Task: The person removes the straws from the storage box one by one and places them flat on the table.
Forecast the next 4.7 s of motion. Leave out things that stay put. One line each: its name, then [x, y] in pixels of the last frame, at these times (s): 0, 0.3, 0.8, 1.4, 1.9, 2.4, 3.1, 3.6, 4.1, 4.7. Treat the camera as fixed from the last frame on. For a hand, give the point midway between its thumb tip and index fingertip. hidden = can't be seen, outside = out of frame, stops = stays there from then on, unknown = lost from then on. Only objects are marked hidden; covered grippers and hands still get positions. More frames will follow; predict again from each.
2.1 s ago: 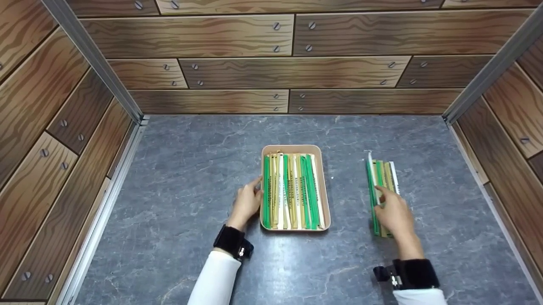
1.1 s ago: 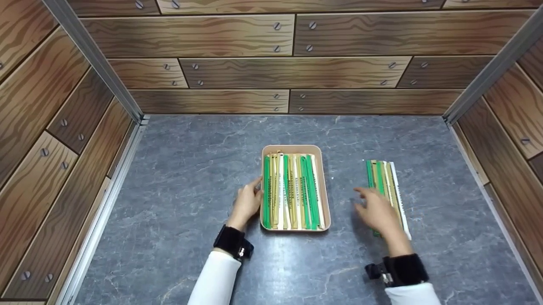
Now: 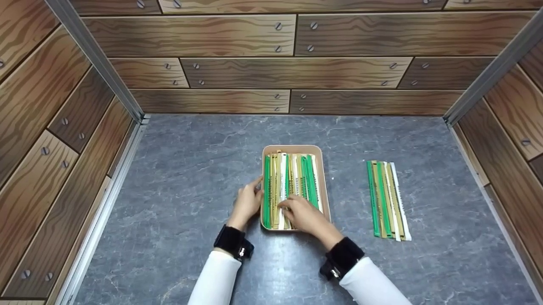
white wrapped straw: [291, 188] [290, 190] [292, 190] [293, 190] [299, 190] [336, 184] [379, 196] stops
right hand: [288, 211] [290, 211] [293, 212] [300, 212] [303, 206] [344, 195] [386, 206] [381, 202] [339, 190] [331, 180]

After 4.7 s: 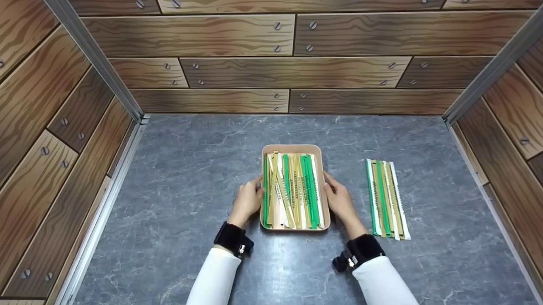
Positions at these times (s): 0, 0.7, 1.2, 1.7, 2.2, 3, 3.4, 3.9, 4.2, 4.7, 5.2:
gold wrapped straw: [283, 191] [283, 189] [278, 181] [277, 178] [269, 180] [207, 189] [205, 195] [203, 197] [204, 198] [205, 198] [208, 195]
left hand: [271, 184] [290, 186] [289, 192] [285, 192] [274, 184] [215, 191] [214, 198] [210, 202] [210, 203] [212, 202] [217, 195]

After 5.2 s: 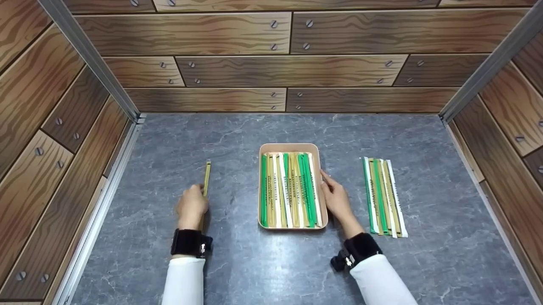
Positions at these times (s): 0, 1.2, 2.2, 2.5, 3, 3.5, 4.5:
gold wrapped straw: hidden [276, 179] [270, 175] [262, 173] [235, 171] [206, 182] [199, 196]
left hand: [215, 195] [288, 199] [282, 189] [277, 184] [252, 178] [217, 182] [208, 198]

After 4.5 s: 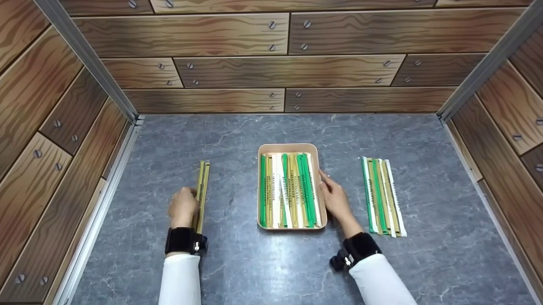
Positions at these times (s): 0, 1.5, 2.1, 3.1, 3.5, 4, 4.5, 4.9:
white wrapped straw: hidden [282, 182] [281, 182] [240, 172] [203, 180] [190, 191] [195, 192] [196, 192]
left hand: [207, 199] [295, 204] [287, 205] [246, 187] [212, 195] [196, 201] [200, 203] [202, 206]

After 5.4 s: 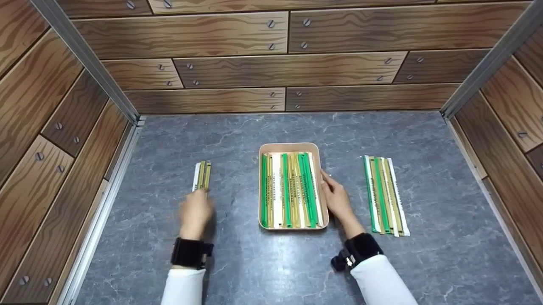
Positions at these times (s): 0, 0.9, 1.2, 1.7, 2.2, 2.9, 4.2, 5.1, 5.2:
gold wrapped straw: hidden hidden hidden [279, 183] [269, 185] [205, 186] [185, 198] [191, 191] [191, 191]
left hand: [220, 198] [296, 201] [293, 203] [289, 201] [274, 192] [222, 193] [195, 207] [208, 196] [219, 194]

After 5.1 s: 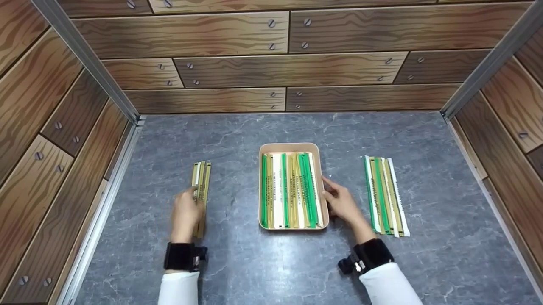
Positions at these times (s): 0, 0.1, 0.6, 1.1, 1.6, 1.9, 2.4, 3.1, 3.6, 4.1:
white wrapped straw: hidden hidden hidden [278, 179] [278, 181] [278, 181] [280, 185] [224, 185] [183, 197] [185, 199]
left hand: [208, 196] [219, 194] [282, 194] [288, 201] [290, 202] [290, 203] [282, 194] [229, 195] [194, 207] [193, 209]

